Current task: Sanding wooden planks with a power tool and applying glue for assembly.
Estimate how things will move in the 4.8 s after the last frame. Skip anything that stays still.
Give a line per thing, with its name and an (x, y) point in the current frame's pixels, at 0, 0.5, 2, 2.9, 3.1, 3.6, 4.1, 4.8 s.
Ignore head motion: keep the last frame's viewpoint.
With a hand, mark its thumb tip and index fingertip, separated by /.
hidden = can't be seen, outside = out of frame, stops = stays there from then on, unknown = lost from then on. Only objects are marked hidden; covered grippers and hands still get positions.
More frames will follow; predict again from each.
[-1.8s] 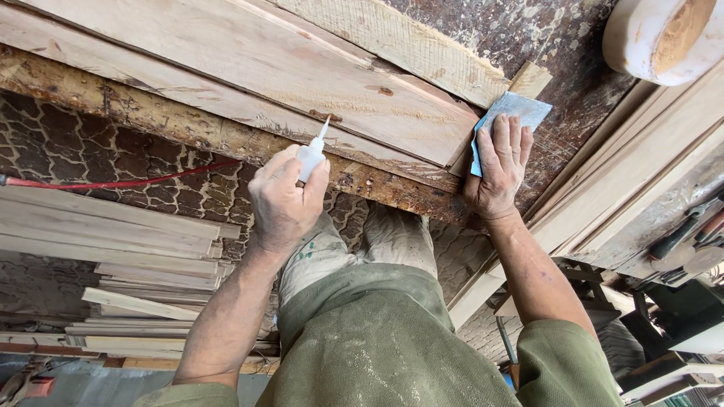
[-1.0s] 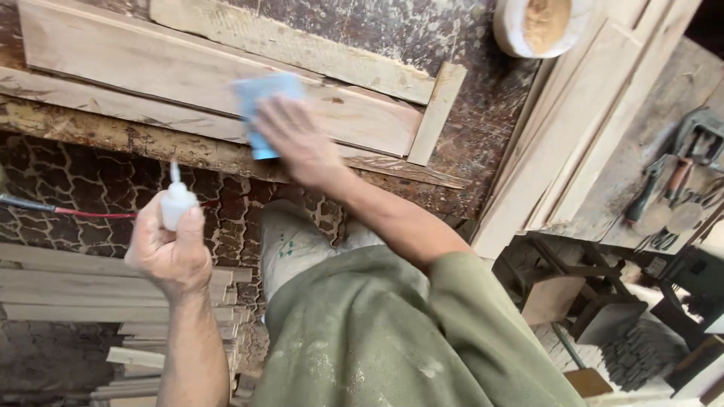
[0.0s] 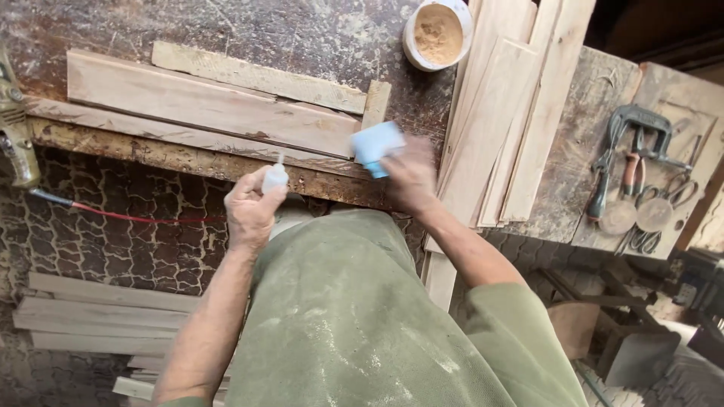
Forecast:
small white glue bottle: (275, 179) (353, 178) (372, 120) stops
folded blue sandpaper: (378, 147) (388, 98) stops
electric disc sander: (14, 124) (14, 124) outside outside outside (299, 105) (275, 105) (108, 86)
left hand: (292, 186)/(278, 168) (344, 194)/(345, 172) outside (74, 156)/(47, 141) (114, 161)/(69, 139) (288, 183)/(265, 155) (280, 186)/(258, 158) (207, 184)/(185, 161)
right hand: (384, 172)/(382, 161) (341, 188)/(344, 172) outside/(7, 203) (119, 226)/(126, 200) (205, 199)/(208, 174) (331, 184)/(354, 150) (317, 163)/(348, 131) (303, 150)/(329, 118)

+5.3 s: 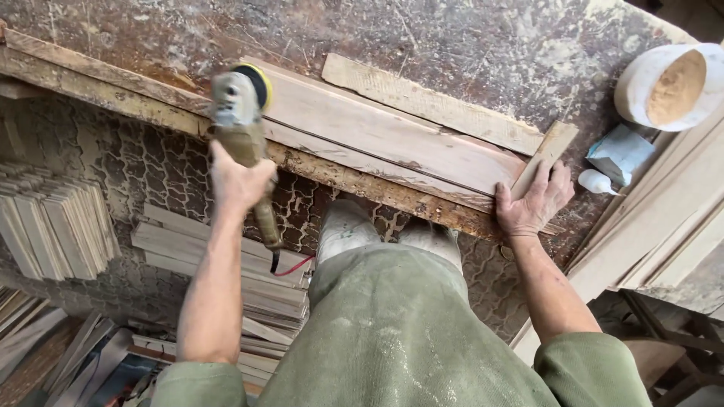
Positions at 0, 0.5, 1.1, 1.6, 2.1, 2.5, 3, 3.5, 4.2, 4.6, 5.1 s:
electric disc sander: (242, 138) (224, 142) (448, 193) (349, 172) (257, 160) (442, 205) (358, 187) (241, 167) (429, 201) (246, 169) (241, 155)
left hand: (278, 167)/(236, 139) (257, 165)/(220, 141) (437, 229)/(422, 195) (358, 207)/(328, 171) (285, 191)/(245, 159) (431, 243)/(414, 210) (359, 223)/(336, 195) (268, 195)/(235, 171) (412, 236)/(399, 201) (272, 196)/(239, 169) (267, 188)/(238, 167)
right hand: (494, 182)/(543, 157) (499, 185)/(547, 158) (536, 175)/(542, 155) (501, 162)/(551, 152) (499, 161)/(548, 149) (505, 156)/(553, 151) (504, 158)/(563, 141) (505, 155)/(564, 138) (505, 157)/(561, 137) (513, 154)/(570, 136) (512, 154)/(567, 135)

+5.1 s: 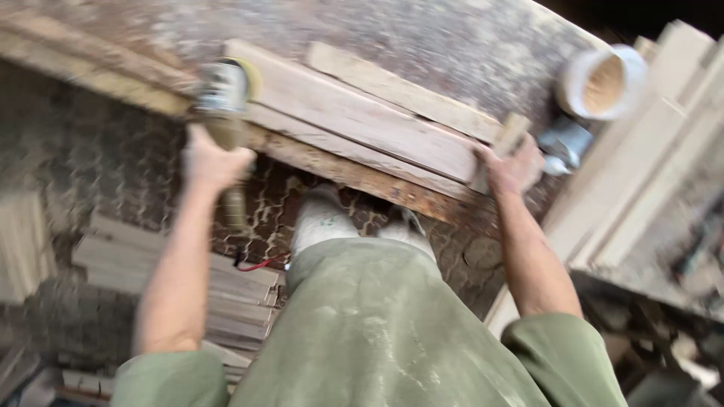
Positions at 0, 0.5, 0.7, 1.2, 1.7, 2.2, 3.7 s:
electric disc sander: (224, 122) (429, 180) (456, 198) (186, 119) (162, 263) (219, 266) (307, 212)
pale plank with knots: (356, 113) (356, 113) (356, 113) (356, 113) (354, 82) (345, 84) (337, 137)
left hand: (249, 157)/(218, 136) (418, 217)/(402, 179) (436, 230)/(425, 197) (211, 148)/(182, 127) (163, 281)/(170, 247) (218, 273)/(221, 246) (299, 216)/(325, 207)
right hand: (474, 147)/(518, 131) (505, 179)/(526, 168) (506, 205)/(526, 194) (411, 123)/(426, 101) (316, 67)/(338, 41) (383, 114)/(404, 113) (355, 149)/(359, 151)

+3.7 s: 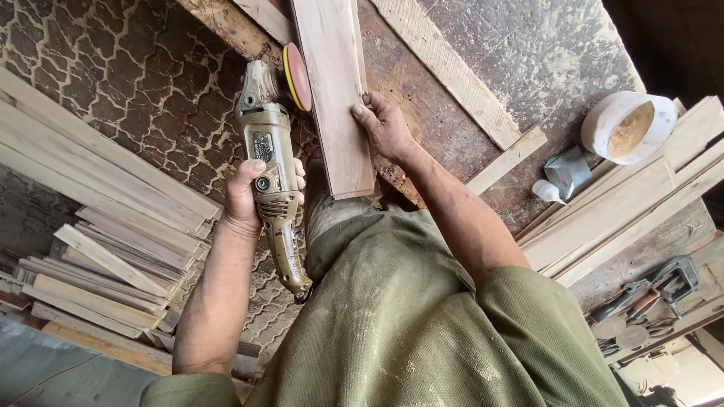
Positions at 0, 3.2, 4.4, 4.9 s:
electric disc sander: (269, 164) hidden (211, 108) (207, 69)
pale plank with knots: (334, 85) (609, 231) stops
smooth pale plank: (600, 215) (597, 278) (413, 111) (399, 96)
right hand: (350, 108)/(353, 111) (532, 285)/(563, 287) (432, 180)/(444, 148) (424, 158)/(431, 130)

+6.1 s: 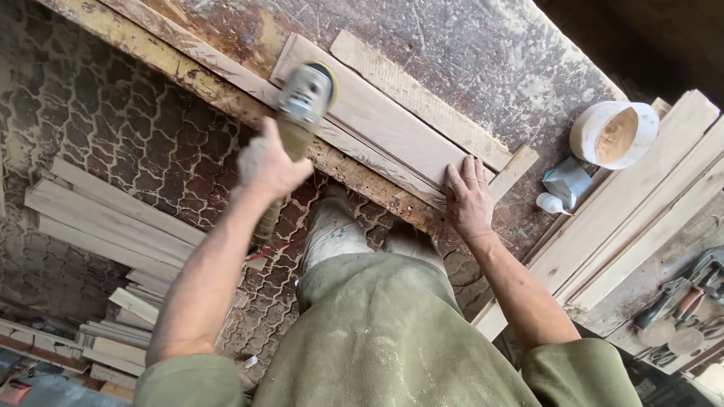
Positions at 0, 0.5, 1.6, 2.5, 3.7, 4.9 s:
electric disc sander: (295, 127) (302, 125) (282, 123) (322, 161) (284, 124) (168, 248)
smooth pale plank: (379, 116) (379, 116) (379, 116) (379, 116) (379, 116) (405, 143)
left hand: (300, 163)/(276, 128) (315, 157)/(284, 118) (302, 159)/(265, 124) (332, 194)/(299, 155) (293, 160)/(265, 123) (184, 256)/(189, 253)
right hand: (447, 187)/(449, 165) (446, 211)/(453, 190) (477, 190)/(482, 192) (473, 184)/(485, 194) (490, 175)/(502, 188) (349, 103)/(352, 86)

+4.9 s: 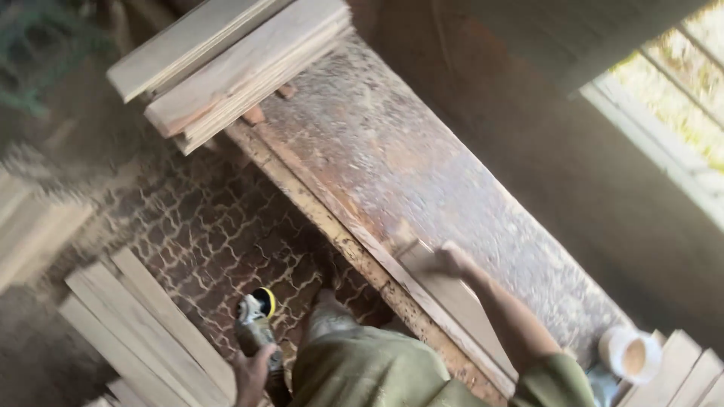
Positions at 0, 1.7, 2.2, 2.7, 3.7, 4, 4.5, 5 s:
electric disc sander: (257, 333) hidden hidden (307, 305) (326, 303) (356, 245) (398, 227) (489, 328)
smooth pale plank: (458, 305) (650, 401) (620, 372) stops
pale wooden plank: outside outside outside outside (493, 240) (492, 239) (516, 255) (516, 255)
right hand: (426, 265)/(430, 254) outside outside outside (467, 302)/(486, 277) (474, 306)/(487, 285) (485, 348)/(496, 332) (499, 360)/(503, 353)

